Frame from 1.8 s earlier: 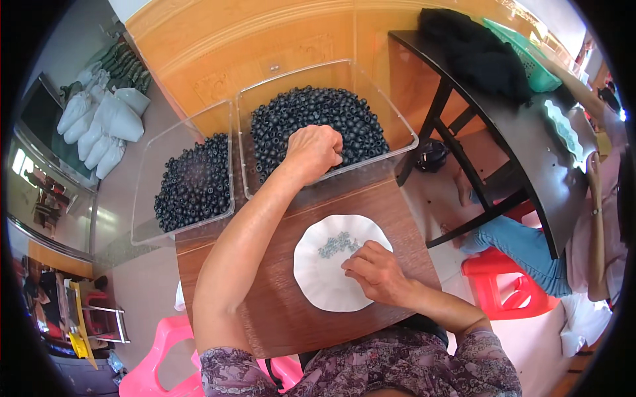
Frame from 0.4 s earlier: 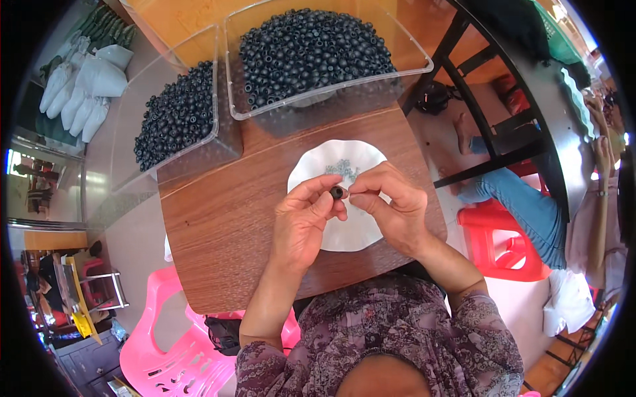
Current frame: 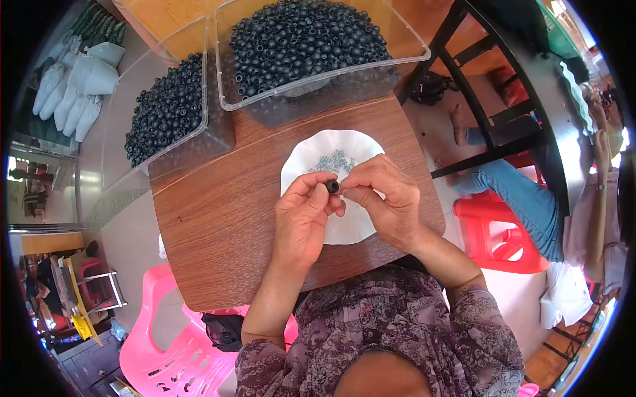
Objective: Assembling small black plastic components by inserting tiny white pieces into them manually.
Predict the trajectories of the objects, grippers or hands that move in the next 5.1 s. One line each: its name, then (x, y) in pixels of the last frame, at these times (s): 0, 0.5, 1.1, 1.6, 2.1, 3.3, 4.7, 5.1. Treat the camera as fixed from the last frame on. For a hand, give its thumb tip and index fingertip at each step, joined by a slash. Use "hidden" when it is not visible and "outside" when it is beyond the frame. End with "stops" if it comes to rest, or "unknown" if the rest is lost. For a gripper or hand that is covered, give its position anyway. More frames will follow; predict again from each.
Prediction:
black plastic bead-shaped shell: (332, 186) (333, 190) (332, 197) (333, 199) (335, 197) (343, 196) stops
left hand: (321, 184)/(331, 177) (330, 194)/(334, 180) (329, 203)/(331, 187) (332, 202)/(334, 193) (331, 201)/(335, 192) (338, 200)/(345, 189) stops
right hand: (350, 191)/(349, 184) (347, 194)/(348, 188) (347, 197)/(348, 189) (349, 201)/(346, 194) (350, 200)/(348, 193) (351, 29)/(347, 23) (314, 23)/(312, 21) (312, 23)/(308, 23)

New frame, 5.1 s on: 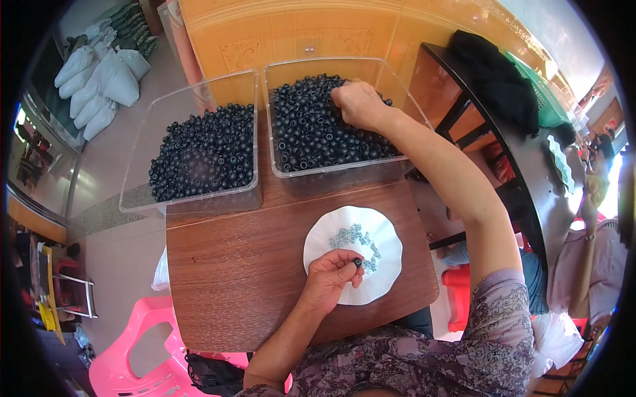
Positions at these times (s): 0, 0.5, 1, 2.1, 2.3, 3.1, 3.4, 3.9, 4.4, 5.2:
black plastic bead-shaped shell: (357, 262) (350, 259) (357, 267) (363, 272) (363, 271) (365, 272) (364, 272) (361, 271) (359, 269) (357, 273)
small black plastic cap: hidden (360, 220) (367, 265) (365, 269) (363, 269) hidden hidden hidden hidden hidden
left hand: (353, 264)/(358, 258) (347, 262)/(352, 253) (354, 272)/(357, 261) (364, 274)/(364, 265) (361, 274)/(362, 265) (353, 271)/(358, 266) (350, 271)/(357, 269) (354, 271)/(360, 264) (349, 272)/(354, 266) (349, 275)/(352, 272)
right hand: (345, 104)/(342, 103) (367, 220)/(363, 212) (373, 270)/(371, 261) (379, 272)/(374, 265) (376, 273)/(370, 265) (369, 275)/(373, 263) (361, 277)/(371, 265) (365, 276)/(368, 262) (363, 276)/(365, 258) (353, 280)/(359, 262)

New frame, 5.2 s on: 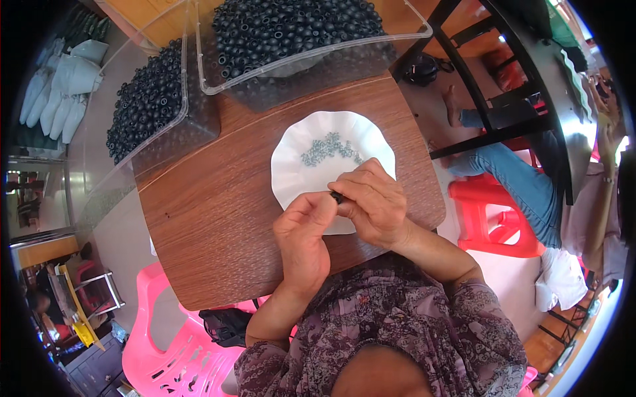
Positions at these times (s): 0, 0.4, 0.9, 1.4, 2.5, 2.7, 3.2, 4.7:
black plastic bead-shaped shell: (337, 198) (215, 191) hidden hidden hidden hidden hidden hidden
black plastic bead-shaped shell: hidden hidden hidden hidden (304, 157) (310, 176) (318, 191) (324, 186)
tiny translucent ring insert: hidden hidden hidden hidden (341, 160) (336, 174) (344, 188) (353, 195)
left hand: (327, 201)/(332, 197) (219, 195)/(209, 181) (166, 110)/(138, 90) (268, 33)/(265, 27) (286, 156)/(307, 142) (295, 176)/(315, 164) (310, 194)/(321, 178) (330, 189)/(321, 183)
right hand: (335, 206)/(336, 183) (361, 180)/(355, 163) (318, 170)/(322, 164) (337, 172)/(332, 169) (349, 168)/(345, 158) (345, 180)/(340, 168) (353, 191)/(348, 181) (356, 201)/(358, 194)

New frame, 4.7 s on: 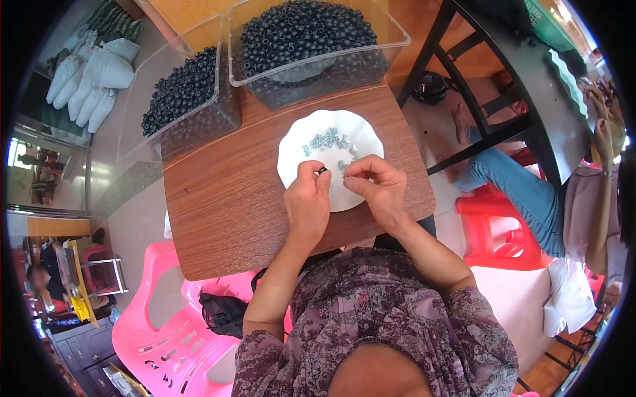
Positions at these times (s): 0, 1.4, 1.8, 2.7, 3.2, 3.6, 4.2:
black plastic bead-shaped shell: (322, 172) (339, 205) (342, 210) (336, 197) (322, 160) (316, 166) (316, 169)
tiny translucent ring insert: (345, 178) (351, 206) (349, 211) (330, 175) (322, 159) (317, 166) (317, 168)
left hand: (327, 175)/(320, 169) (338, 208)/(338, 193) (342, 217)/(339, 202) (335, 201)/(338, 189) (314, 163)/(320, 155) (310, 170)/(317, 161) (311, 172)/(317, 163)
right hand: (347, 184)/(349, 176) (359, 207)/(360, 200) (359, 214)/(362, 210) (358, 216)/(346, 197) (337, 60)/(333, 54) (314, 12)/(306, 13) (304, 19)/(296, 17)

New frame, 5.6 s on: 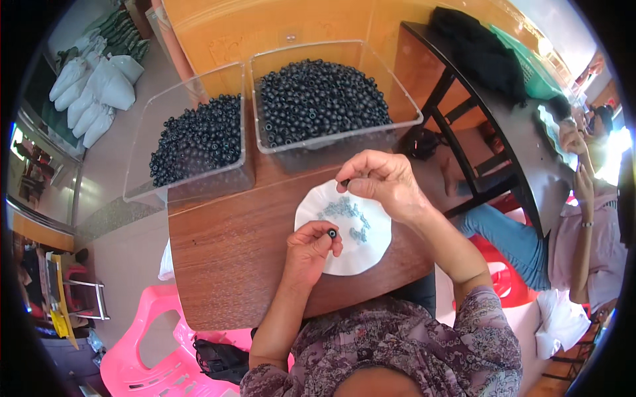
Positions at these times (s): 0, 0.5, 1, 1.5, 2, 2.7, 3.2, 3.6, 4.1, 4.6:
black plastic bead-shaped shell: (332, 233) (335, 247) (342, 255) (348, 260) (356, 257) (358, 258) (360, 256) (363, 251) stops
tiny translucent ring insert: (332, 233) (336, 247) (342, 254) (349, 260) (357, 257) hidden hidden hidden hidden hidden
small black plastic cap: (345, 184) (351, 236) (353, 251) (357, 256) (363, 256) (363, 257) (364, 255) hidden hidden hidden
left hand: (330, 239)/(334, 231) (330, 249)/(335, 242) (337, 256)/(341, 247) (344, 263)/(346, 253) (353, 261)/(355, 251) (357, 260)/(358, 252) (359, 257)/(361, 250) (356, 253)/(360, 246) (354, 249)/(362, 243) (360, 252)/(366, 245)
right hand: (349, 188)/(343, 179) (355, 243)/(350, 232) (358, 254)/(354, 245) (362, 260)/(359, 251) (368, 259)/(366, 250) (366, 258)/(366, 252) (369, 256)/(370, 251) (368, 259)/(368, 245) (366, 256)/(369, 240) (367, 256)/(368, 240)

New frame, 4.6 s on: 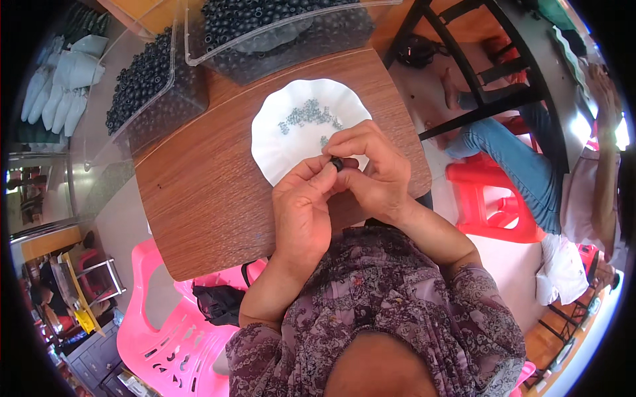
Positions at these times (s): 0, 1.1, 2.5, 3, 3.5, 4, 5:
black plastic bead-shaped shell: (336, 164) (332, 160) (332, 156) (330, 161) (330, 162) (263, 165) hidden
left hand: (328, 166)/(337, 157) (328, 164)/(331, 155) (323, 160)/(329, 150) (323, 166)/(324, 158) (313, 163)/(322, 158) (260, 172)/(259, 163) (279, 143)/(279, 128)
right hand: (341, 171)/(336, 149) (334, 170)/(330, 149) (332, 166)/(332, 144) (327, 169)/(331, 146) (327, 168)/(334, 153) (339, 179)/(333, 144) (323, 136)/(315, 125)

